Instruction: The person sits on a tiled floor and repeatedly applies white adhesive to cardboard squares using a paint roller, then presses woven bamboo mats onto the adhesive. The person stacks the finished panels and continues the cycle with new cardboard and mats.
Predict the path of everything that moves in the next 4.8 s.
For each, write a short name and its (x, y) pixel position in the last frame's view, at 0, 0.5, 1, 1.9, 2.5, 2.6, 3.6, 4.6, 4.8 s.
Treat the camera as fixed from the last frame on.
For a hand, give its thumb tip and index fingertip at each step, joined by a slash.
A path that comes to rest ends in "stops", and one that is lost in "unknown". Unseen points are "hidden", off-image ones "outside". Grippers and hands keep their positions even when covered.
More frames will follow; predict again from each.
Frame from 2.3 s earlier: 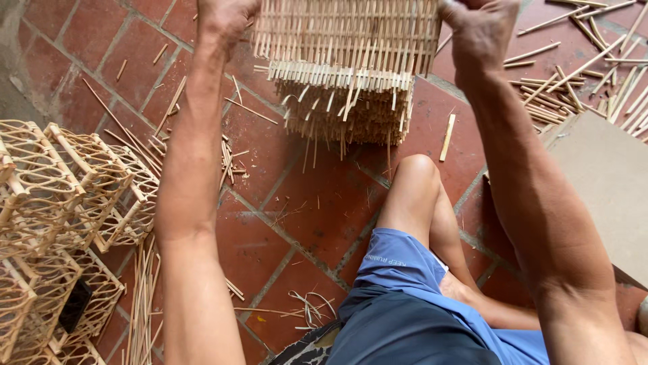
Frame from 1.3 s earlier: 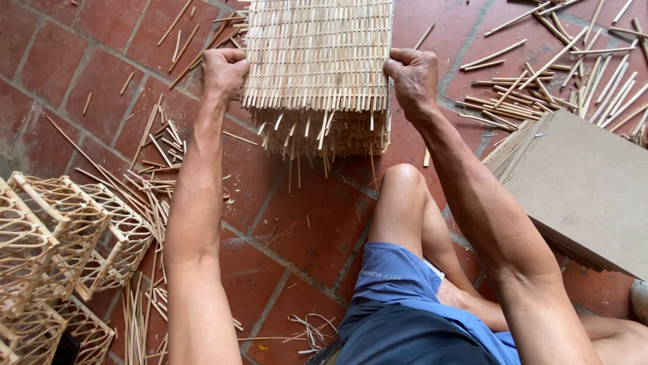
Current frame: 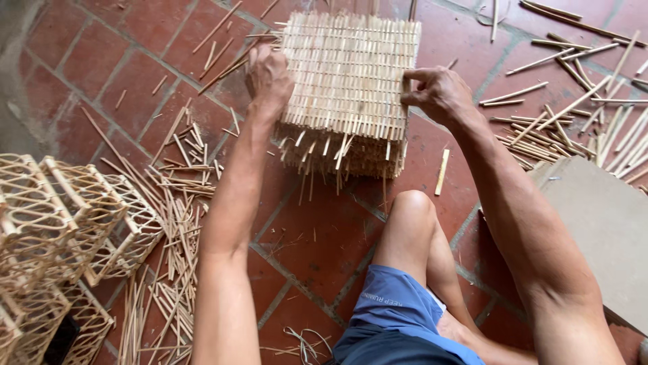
woven bamboo mat panel: (346, 76) (344, 76) (346, 77) (342, 95) stops
left hand: (278, 61)/(283, 63) (297, 49)/(288, 49) (319, 53)/(281, 38) (377, 67)/(353, 42) (358, 72)/(339, 37) (356, 76)/(339, 41) (497, 261)/(481, 231) (484, 254)/(475, 226) (477, 251)/(468, 224)
right hand: (403, 99)/(406, 76) (402, 99)/(410, 111) (400, 100)/(413, 114) (418, 66)/(416, 65) (375, 75)/(364, 31) (371, 148)/(363, 107) outside outside outside

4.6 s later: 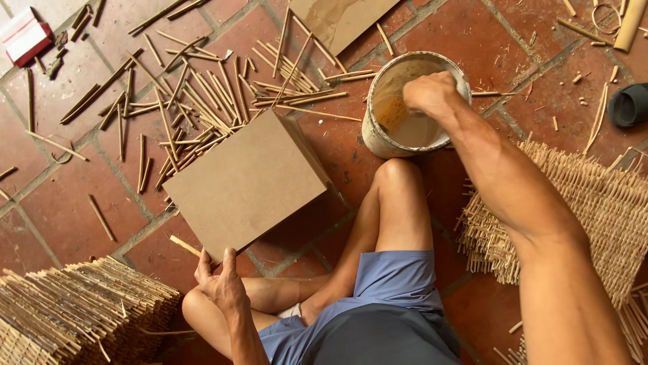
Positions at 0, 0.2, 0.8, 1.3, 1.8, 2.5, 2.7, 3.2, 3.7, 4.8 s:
paint roller with black handle: (393, 112) (400, 108) (423, 99) (430, 86) (424, 60) (274, 139) (286, 138) (293, 107) (277, 167) (227, 149)
left hand: (229, 249)/(207, 245) (229, 251)/(207, 247) (230, 245)/(200, 245) (233, 240)/(205, 238) (237, 230)/(212, 228) (237, 229)/(219, 226) (237, 230)/(222, 226) (238, 230)/(222, 227) (238, 232)/(222, 228) (233, 235)/(224, 233)
right hand: (424, 110)/(423, 109) (442, 110)/(441, 118) (465, 145)/(477, 129) (481, 141)/(476, 138) (470, 127)/(459, 124) (318, 128)/(309, 115) (323, 121)/(314, 108) (316, 85)/(309, 73) (311, 135)/(303, 126) (268, 122)/(262, 114)

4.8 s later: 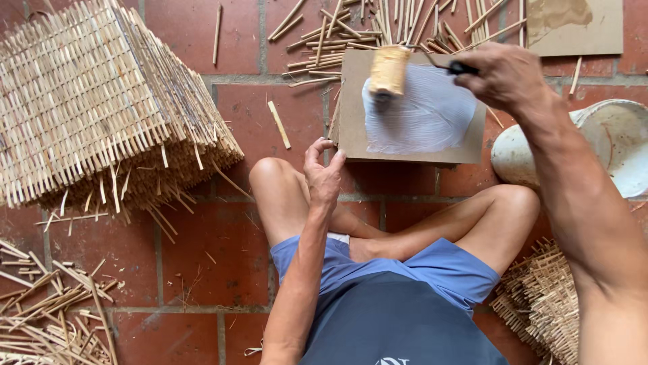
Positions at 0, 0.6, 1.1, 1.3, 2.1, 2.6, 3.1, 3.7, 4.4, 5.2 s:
paint roller with black handle: (389, 73) (372, 57) (503, 65) (433, 63) (511, 68) (345, 90) (499, 96) (417, 117) (347, 137) (430, 140)
left hand: (341, 153)/(333, 145) (342, 152)/(330, 144) (341, 155)/(329, 146) (342, 154)/(329, 146) (340, 153)/(327, 145) (342, 152)/(326, 145) (341, 148)/(324, 142) (322, 164)/(324, 158) (318, 167)/(326, 162) (321, 164)/(329, 159)
right hand: (460, 80)/(461, 68) (445, 55)/(441, 38) (576, 67)/(576, 55) (504, 64)/(505, 49) (587, 75)/(586, 62) (411, 81)/(405, 65) (568, 105)/(573, 91) (490, 118)/(485, 102) (415, 132)/(414, 121) (509, 151)/(510, 135)

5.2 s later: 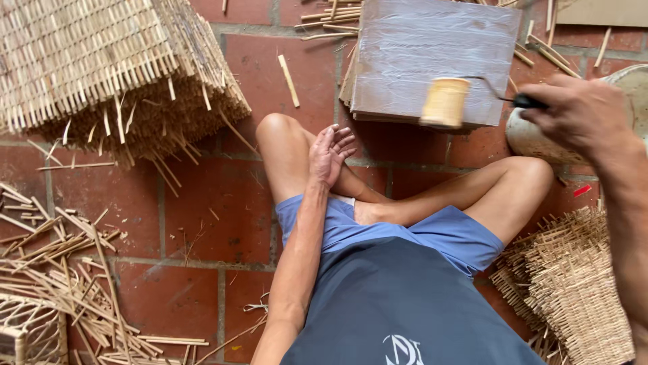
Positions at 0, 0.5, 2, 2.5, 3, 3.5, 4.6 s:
paint roller with black handle: (446, 102) (428, 76) (365, 13) (528, 25) (368, 28) (574, 123) (605, 169)
left hand: (330, 120)/(339, 116) (330, 123)/(339, 118) (334, 120)/(343, 116) (333, 123)/(343, 119) (331, 128)/(340, 123) (342, 129)/(345, 128) (523, 340)/(541, 336)
right hand: (529, 116)/(531, 99) (504, 82)/(505, 71) (435, 12)/outside (599, 28)/(612, 6) (444, 28)/(440, 21) (626, 196)/(635, 180) outside

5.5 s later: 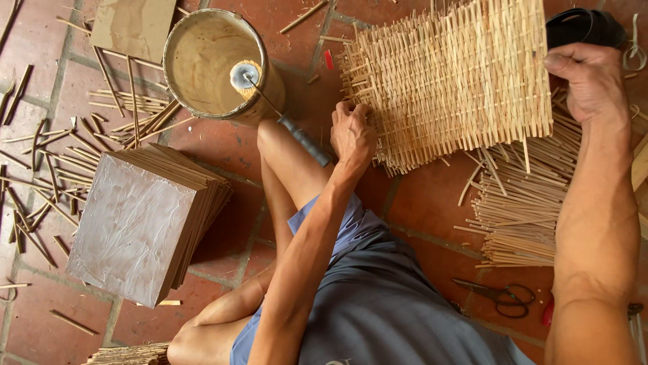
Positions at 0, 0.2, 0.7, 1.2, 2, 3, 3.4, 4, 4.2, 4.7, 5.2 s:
brown cardboard square: (132, 229) (132, 229) (132, 229) hidden hidden hidden hidden hidden hidden hidden (215, 205)
woven bamboo mat: (456, 81) (471, 77) (351, 90) (145, 206) (159, 203) (158, 197) (158, 193) (154, 195) (156, 210) (213, 208) (229, 205)
left hand: (369, 118)/(370, 112) (380, 117)/(376, 111) (266, 173)/(264, 161) (107, 282)/(109, 277) (118, 273)/(120, 269) (123, 263)/(123, 262) (125, 262)/(124, 261) (125, 264)/(123, 262) (123, 280)/(123, 276) (180, 281)/(181, 275) (198, 270)/(191, 267)
right hand: (548, 55)/(548, 51) (569, 66)/(563, 65) (327, 50)/(326, 47) (140, 155)/(145, 155) (168, 141)/(172, 142) (176, 141)/(177, 138) (178, 137)/(178, 136) (173, 142)/(172, 141) (189, 154)/(192, 158) (233, 167)/(234, 164) (232, 161)/(231, 157)

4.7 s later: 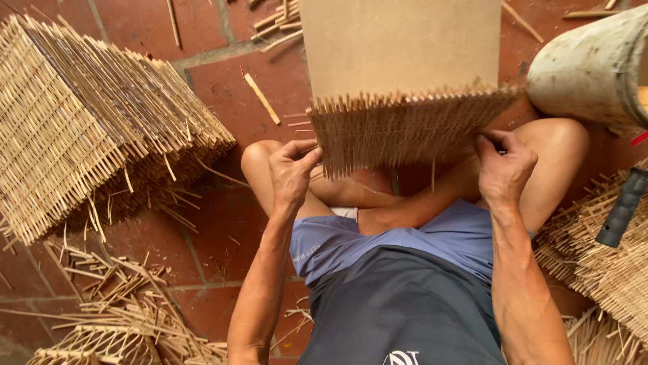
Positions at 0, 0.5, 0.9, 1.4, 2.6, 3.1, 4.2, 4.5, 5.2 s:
woven bamboo mat: (407, 130) (410, 138) (408, 83) (387, 89) (378, 86) (380, 85) (413, 91) (419, 84) (383, 111)
left hand: (318, 148)/(318, 141) (325, 147)/(322, 137) (304, 123)/(305, 115) (300, 86)/(297, 79) (297, 92)/(293, 81) (298, 107)/(296, 100) (308, 125)/(305, 118) (307, 121)/(304, 114) (301, 137)/(301, 128)
right hand: (482, 137)/(484, 134) (475, 122)/(480, 118) (514, 100)/(519, 89) (521, 72)/(525, 79) (506, 106)/(504, 94) (466, 134)/(467, 138) (472, 146)/(478, 143) (476, 145)/(480, 143) (457, 160)/(460, 155)

